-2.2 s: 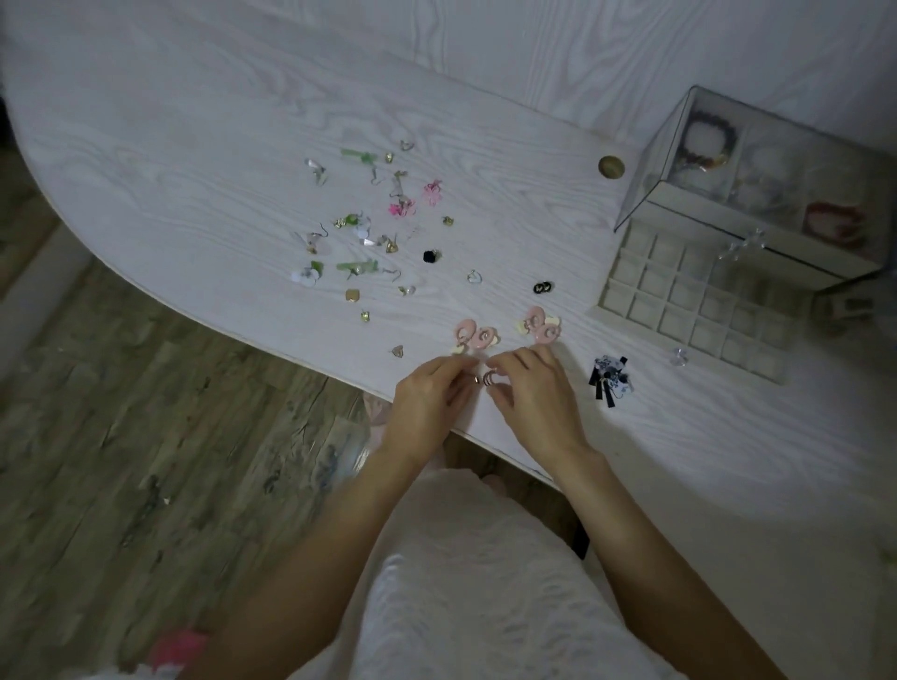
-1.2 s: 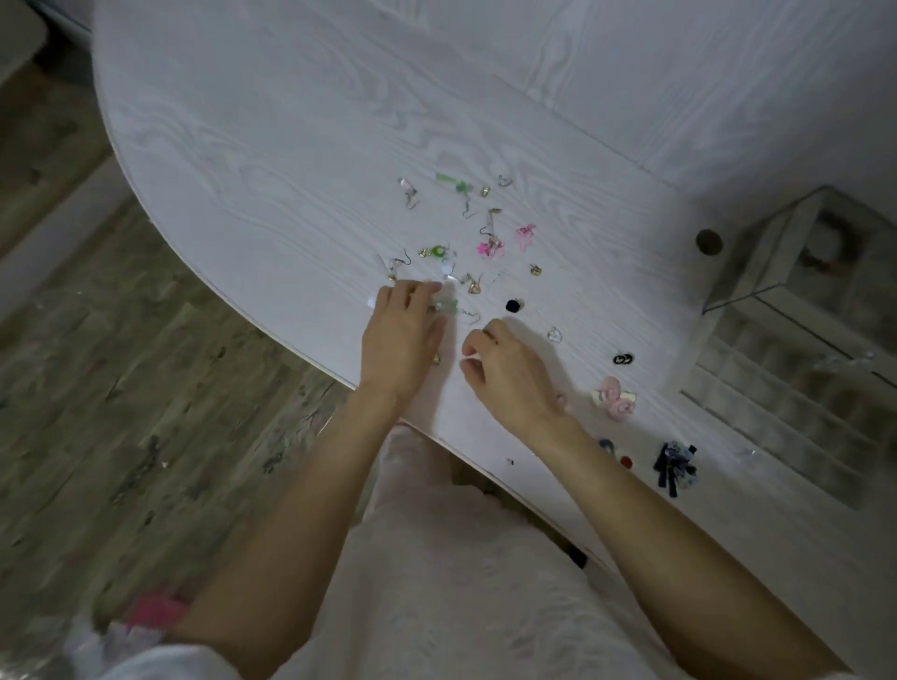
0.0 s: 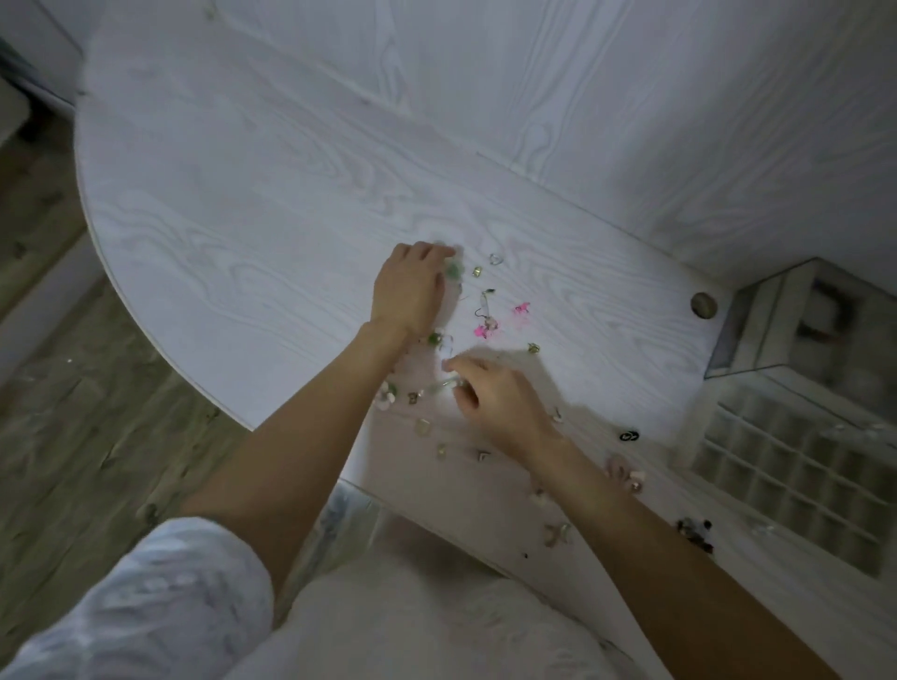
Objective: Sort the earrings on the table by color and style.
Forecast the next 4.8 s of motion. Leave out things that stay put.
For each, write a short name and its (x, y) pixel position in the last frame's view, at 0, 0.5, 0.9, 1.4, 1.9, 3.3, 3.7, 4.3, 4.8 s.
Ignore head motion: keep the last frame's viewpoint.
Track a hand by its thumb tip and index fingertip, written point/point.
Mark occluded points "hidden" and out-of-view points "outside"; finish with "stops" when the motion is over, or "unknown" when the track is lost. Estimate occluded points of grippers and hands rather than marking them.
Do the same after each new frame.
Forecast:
pale green dangle earring: (453, 269) (485, 327) (627, 542) (701, 639) (709, 640) hidden hidden hidden (666, 637)
pale green dangle earring: (450, 383) (510, 390) (694, 565) (745, 659) (746, 666) hidden hidden hidden (684, 638)
left hand: (434, 272)/(447, 249) (476, 323)/(474, 320) (638, 533)/(630, 524) (709, 640)/(695, 612) (695, 649)/(693, 601) (641, 645)/(646, 621) (402, 427)/(395, 391) (394, 415)/(396, 381) (391, 407)/(394, 395)
right hand: (463, 384)/(449, 372) (485, 391)/(496, 386) (666, 551)/(671, 543) (707, 643)/(711, 601) (716, 658)/(716, 604) (675, 609)/(688, 557) (531, 404)/(518, 370) (488, 395)/(487, 377) (443, 418)/(428, 407)

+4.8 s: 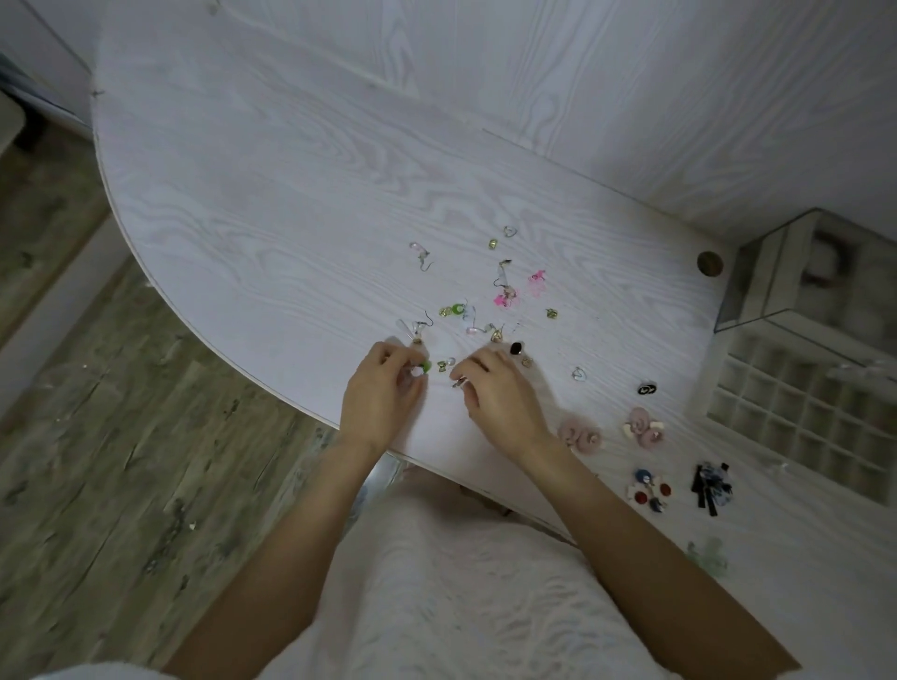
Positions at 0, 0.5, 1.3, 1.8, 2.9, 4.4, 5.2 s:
green and white flower earring: (419, 369) (411, 369) (402, 358) (602, 345) (624, 339) stops
green and white flower earring: (461, 311) (461, 311) (486, 319) (623, 342) (636, 342) stops
black stud earring: (516, 348) (516, 348) (516, 348) (516, 348) hidden (518, 333) (607, 393)
black stud earring with gold back: (460, 381) hidden hidden (496, 349) hidden (492, 344) (590, 381)
left hand: (420, 376)/(422, 364) (407, 379)/(411, 366) (403, 361)/(405, 352) (602, 353)/(607, 341) (562, 322)/(575, 308) (493, 345)/(489, 336) (583, 381)/(591, 375)
right hand: (470, 383)/(455, 374) (468, 369)/(461, 367) (484, 325)/(488, 318) (624, 342)/(630, 338) (650, 357)/(649, 333) (517, 339)/(517, 328) (611, 394)/(606, 379)

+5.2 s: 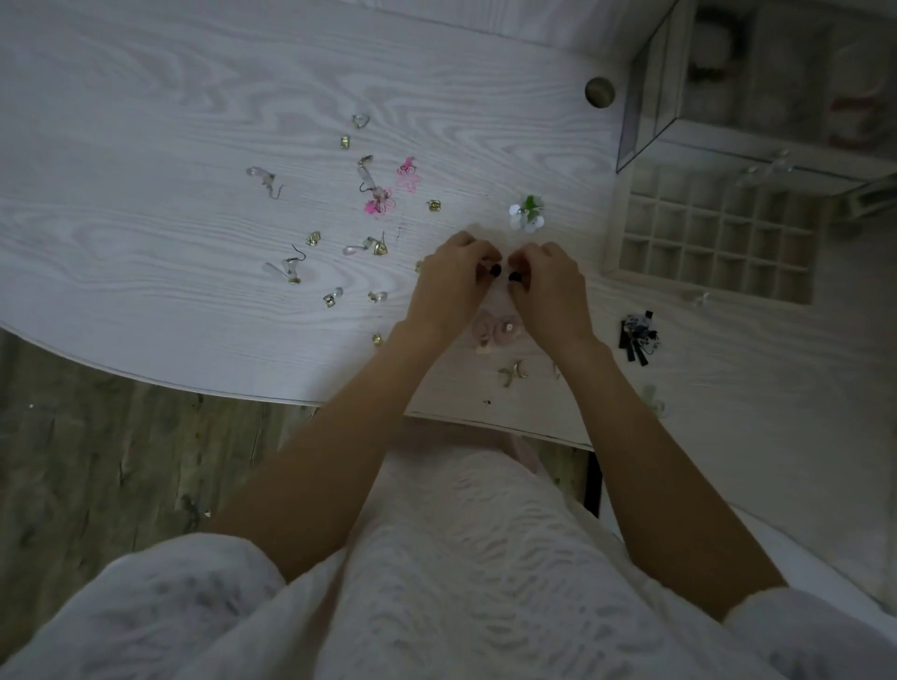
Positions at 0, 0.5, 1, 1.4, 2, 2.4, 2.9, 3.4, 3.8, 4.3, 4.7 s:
bright pink flower earring: (377, 203) (377, 203) (375, 204) (365, 215) (335, 194) (494, 270) (698, 352) (690, 357) stops
bright pink flower earring: (406, 172) (406, 172) (410, 172) (415, 172) (417, 196) (536, 282) (712, 366) (713, 368) (708, 365) stops
left hand: (486, 271)/(494, 262) (492, 271)/(503, 250) (383, 201)/(360, 193) (358, 217)/(347, 198) (333, 190)/(341, 185) (492, 264)/(493, 265) (708, 354)/(705, 339) (679, 362)/(701, 331) (671, 377)/(701, 333) (678, 364)/(709, 357) (389, 338)/(367, 309)
right hand: (520, 276)/(513, 262) (530, 282)/(515, 251) (427, 181)/(408, 154) (407, 177)/(409, 163) (418, 198)/(410, 197) (539, 281)/(538, 280) (716, 371)/(714, 355) (719, 384)/(717, 355) (725, 386)/(728, 347) (694, 381)/(679, 360) (480, 296)/(462, 281)

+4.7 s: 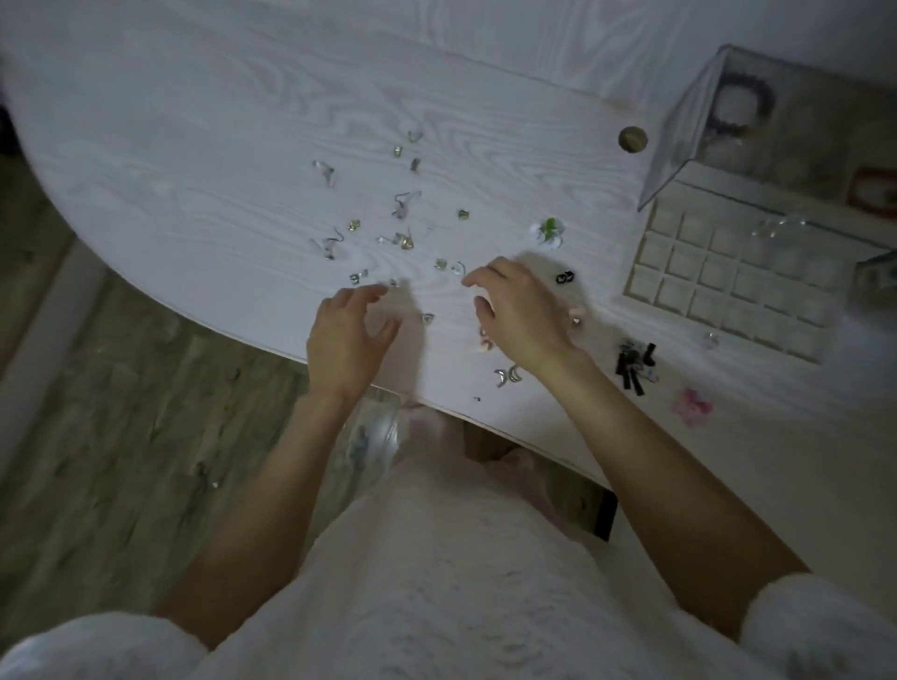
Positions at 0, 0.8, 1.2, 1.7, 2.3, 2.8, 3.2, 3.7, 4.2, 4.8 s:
clear drop hook earring: (328, 245) (328, 245) (328, 245) (328, 250) (304, 228) (386, 190) (456, 168) (510, 187) (520, 200) (524, 203)
clear drop hook earring: (404, 205) (404, 205) (404, 205) (415, 196) (409, 200) (461, 218) (520, 192) (530, 186) (537, 206) (535, 201)
left hand: (395, 318)/(381, 290) (381, 301)/(375, 298) (336, 272)/(334, 269) (324, 256)/(319, 247) (292, 221)/(297, 218) (382, 176)/(389, 177) (454, 162)/(457, 149) (487, 195)/(505, 155) (501, 199)/(512, 185) (420, 205)/(430, 188)
right hand: (482, 293)/(469, 278) (433, 269)/(423, 262) (421, 205)/(400, 199) (420, 197)/(413, 168) (416, 196)/(410, 180) (476, 210)/(461, 189) (526, 180)/(513, 180) (546, 190)/(534, 167) (536, 202)/(528, 190) (539, 194)/(525, 180)

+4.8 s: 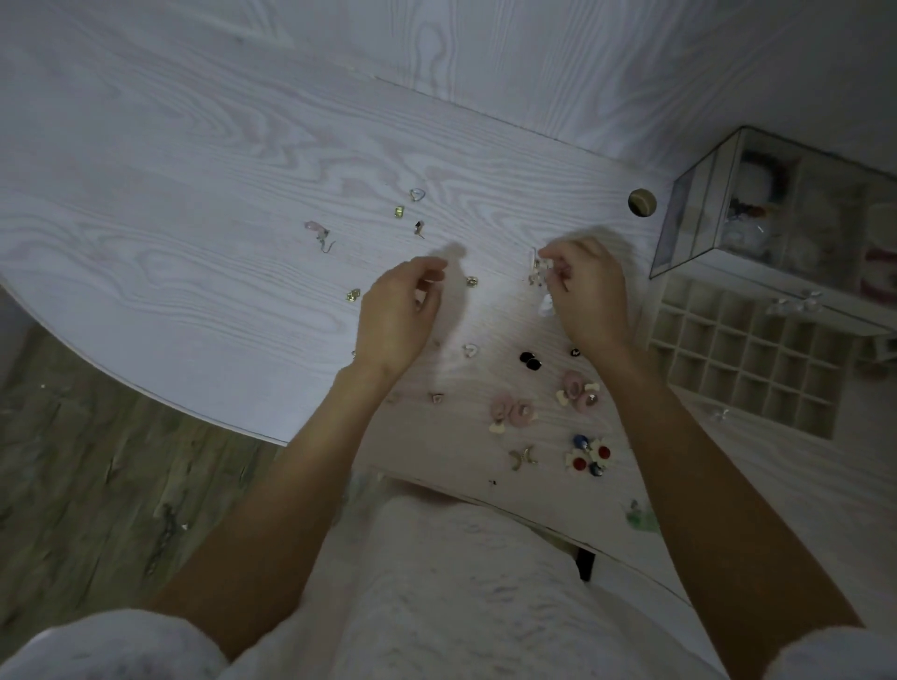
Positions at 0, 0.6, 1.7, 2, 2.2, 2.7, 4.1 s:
pale pink hook earring: (320, 234) (320, 234) (422, 249) (500, 289) (506, 302) (499, 299) hidden
pale pink hook earring: (392, 311) (392, 311) (488, 260) (514, 293) (525, 307) (511, 301) hidden
small gold stud earring: (472, 282) (472, 282) (472, 282) (472, 282) (472, 282) (472, 282) (438, 303)
left hand: (432, 282)/(442, 262) (327, 278)/(321, 242) (418, 245)/(417, 244) (501, 289)/(500, 284) (497, 303)/(501, 292) (489, 313)/(491, 280) (407, 323)/(404, 313)
right hand: (556, 267)/(541, 252) (450, 288)/(434, 274) (486, 262)/(485, 256) (508, 292)/(516, 289) (523, 307)/(527, 291) (528, 310)/(517, 301) (441, 306)/(439, 299)

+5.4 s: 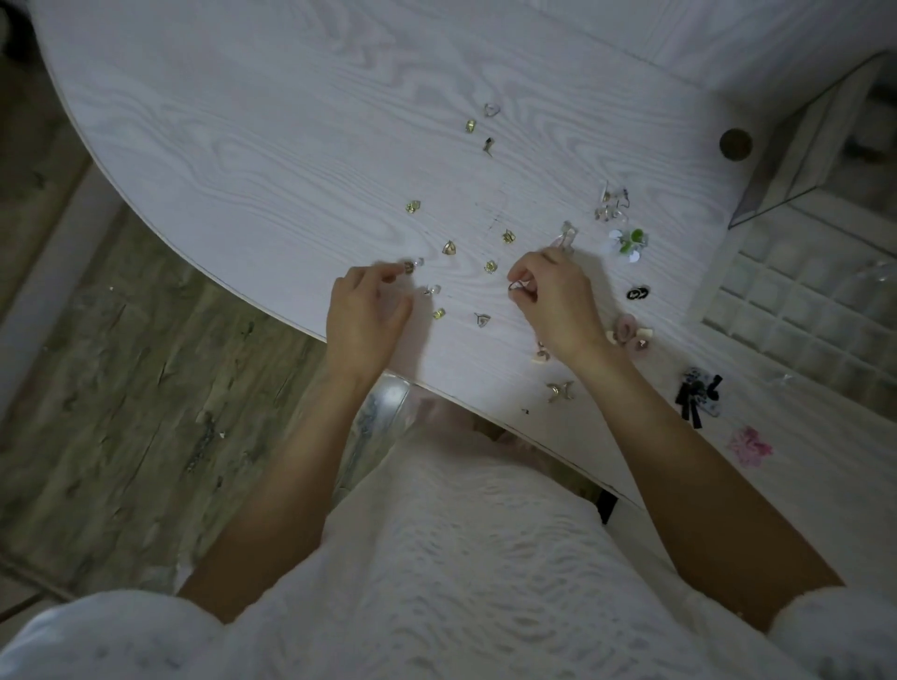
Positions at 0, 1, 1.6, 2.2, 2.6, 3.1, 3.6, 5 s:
silver heart earring: (519, 285) (524, 268) (547, 281) (554, 287) (537, 282) stops
silver heart earring: (491, 109) (511, 107) (536, 268) (525, 279) stops
small gold stud earring: (507, 236) (507, 236) (507, 236) (507, 236) (507, 236) (507, 236) (507, 236) (495, 339)
small gold stud earring: (491, 265) (491, 265) (491, 265) (491, 265) (491, 265) (491, 265) (491, 265) (486, 352)
left hand: (410, 292)/(403, 269) (499, 114)/(504, 113) (527, 271)/(540, 252) (518, 274)/(531, 253) (460, 263)/(462, 247) (479, 321)/(471, 308) (438, 308)/(439, 302) (494, 355)/(478, 352)
right hand: (516, 288)/(514, 279) (528, 269)/(525, 265) (556, 287)/(549, 271) (567, 290)/(556, 262) (605, 295)/(592, 282) (496, 266)/(487, 253) (527, 282)/(516, 259) (499, 337)/(496, 335)

